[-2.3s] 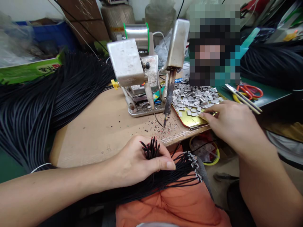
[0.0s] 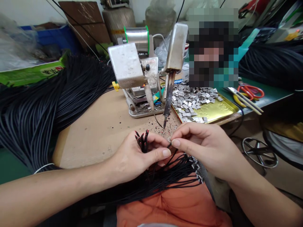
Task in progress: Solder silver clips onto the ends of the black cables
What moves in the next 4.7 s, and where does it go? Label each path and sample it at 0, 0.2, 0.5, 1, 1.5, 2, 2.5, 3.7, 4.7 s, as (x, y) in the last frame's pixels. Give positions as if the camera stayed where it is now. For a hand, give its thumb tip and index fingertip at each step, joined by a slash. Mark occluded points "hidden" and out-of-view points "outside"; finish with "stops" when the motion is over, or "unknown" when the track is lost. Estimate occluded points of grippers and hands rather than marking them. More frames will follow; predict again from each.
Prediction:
bundle of black cables: (143, 144) (141, 140) (141, 143) (141, 141) (138, 132) stops
silver clip: hidden hidden hidden hidden (170, 127) (167, 128) (166, 127) (165, 129) (164, 131)
left hand: (174, 152)/(170, 150) (173, 152)/(166, 148) (171, 149)/(167, 155) (170, 149)/(165, 152) (163, 137)/(164, 133) (160, 134)/(161, 131) (161, 132)/(162, 131) (163, 137)/(162, 133) (164, 136)/(162, 132)
right hand: (171, 143)/(172, 145) (170, 143)/(170, 146) (176, 144)/(171, 148) (169, 145)/(169, 147) (170, 128)/(170, 122) (167, 127)/(172, 125) (165, 128)/(170, 124) (164, 132)/(170, 127) (164, 132)/(171, 129)

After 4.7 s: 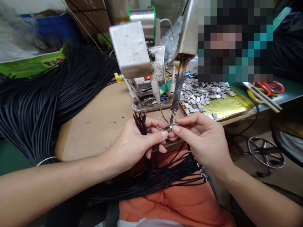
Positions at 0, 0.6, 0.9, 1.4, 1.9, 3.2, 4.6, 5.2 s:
bundle of black cables: (141, 125) (141, 126) (142, 128) (157, 147) (153, 144) (145, 138) (141, 125) (141, 122)
silver clip: hidden hidden hidden hidden hidden (201, 116) (173, 125) (172, 123)
left hand: (171, 132)/(168, 128) (171, 134)/(169, 129) (176, 138)/(171, 131) (184, 165)/(182, 161) (179, 148)/(178, 151) (178, 149)/(173, 147) (169, 131)/(169, 130) (168, 130)/(168, 129)
right hand: (172, 129)/(179, 125) (171, 129)/(178, 126) (171, 131)/(178, 128) (180, 151)/(176, 147) (176, 143)/(178, 146) (202, 118)/(199, 118) (172, 126)/(177, 122) (173, 125)/(176, 120)

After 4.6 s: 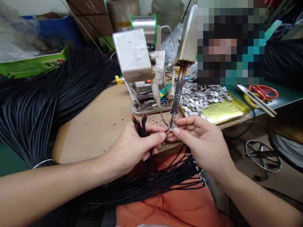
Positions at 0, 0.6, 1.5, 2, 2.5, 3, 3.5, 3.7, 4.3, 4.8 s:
bundle of black cables: (141, 127) (141, 125) (141, 126) (141, 126) (141, 126) (141, 126) (149, 139) (154, 148) (163, 162) (152, 161)
silver clip: (172, 128) (172, 126) (172, 127) (171, 129) (171, 130) (171, 131) (190, 148) hidden hidden hidden
left hand: (169, 135)/(168, 133) (168, 133)/(168, 132) (168, 134)/(167, 132) (169, 136)/(168, 134) (169, 135)/(168, 134) (170, 136)/(168, 135) (181, 151)/(178, 148) (184, 161)/(188, 159) (188, 171)/(189, 176) (181, 164)/(181, 176)
right hand: (172, 129)/(176, 125) (172, 128)/(175, 124) (170, 129)/(176, 125) (169, 132)/(176, 128) (171, 131)/(177, 127) (170, 131)/(176, 129) (184, 145)/(187, 146) (177, 153)/(174, 148) (176, 159)/(176, 165) (174, 163)/(188, 163)

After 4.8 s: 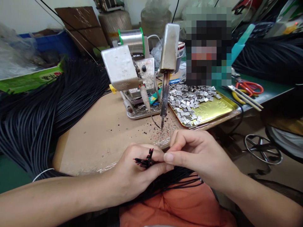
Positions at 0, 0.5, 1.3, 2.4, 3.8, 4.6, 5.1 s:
bundle of black cables: (146, 162) (145, 149) (135, 133) (135, 130) (135, 132) (135, 132) (148, 148)
silver clip: hidden (189, 106) (170, 124) (163, 128) (163, 131) (162, 132) (182, 142)
left hand: (172, 162)/(172, 174) (167, 152)/(170, 151) (161, 137)/(161, 132) (158, 133)/(159, 132) (160, 136)/(161, 133) (160, 137)/(161, 134) (172, 153)/(173, 151)
right hand: (163, 162)/(176, 161) (190, 108)/(189, 105) (170, 124)/(172, 120) (164, 127)/(165, 124) (162, 134)/(166, 128) (162, 133)/(165, 130) (180, 145)/(180, 149)

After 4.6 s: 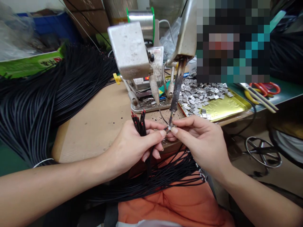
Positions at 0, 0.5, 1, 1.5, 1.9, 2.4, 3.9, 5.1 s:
bundle of black cables: (141, 126) (154, 144) (154, 147) (147, 142) (148, 143) (146, 142) (142, 130) (140, 124)
silver clip: (170, 127) (194, 140) hidden hidden hidden hidden hidden hidden
silver clip: hidden hidden hidden hidden hidden hidden (208, 101) (172, 123)
left hand: (169, 133)/(168, 130) (182, 151)/(181, 149) (181, 151)/(180, 162) (181, 151)/(175, 151) (179, 149)/(178, 154) (176, 144)/(175, 147) (169, 136)/(170, 132) (165, 128)/(167, 128)
right hand: (170, 129)/(174, 126) (191, 143)/(191, 148) (173, 141)/(179, 148) (176, 138)/(177, 138) (179, 144)/(185, 144) (180, 138)/(176, 142) (210, 104)/(206, 104) (173, 122)/(176, 121)

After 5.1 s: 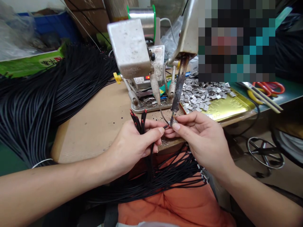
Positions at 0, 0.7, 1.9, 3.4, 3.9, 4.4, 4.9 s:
bundle of black cables: (140, 124) (141, 125) (143, 127) (142, 128) (156, 142) (157, 148) (149, 143)
silver clip: (174, 124) (174, 124) (172, 127) (171, 128) (192, 144) hidden hidden
left hand: (166, 128)/(168, 129) (168, 130)/(168, 128) (172, 132)/(168, 130) (174, 134)/(170, 131) (184, 151)/(181, 148) (183, 150)/(183, 160) (179, 147)/(176, 151)
right hand: (175, 123)/(178, 122) (175, 124)/(178, 122) (172, 128)/(180, 126) (172, 130)/(178, 128) (189, 149)/(188, 149) (178, 140)/(177, 142) (178, 143)/(182, 143)

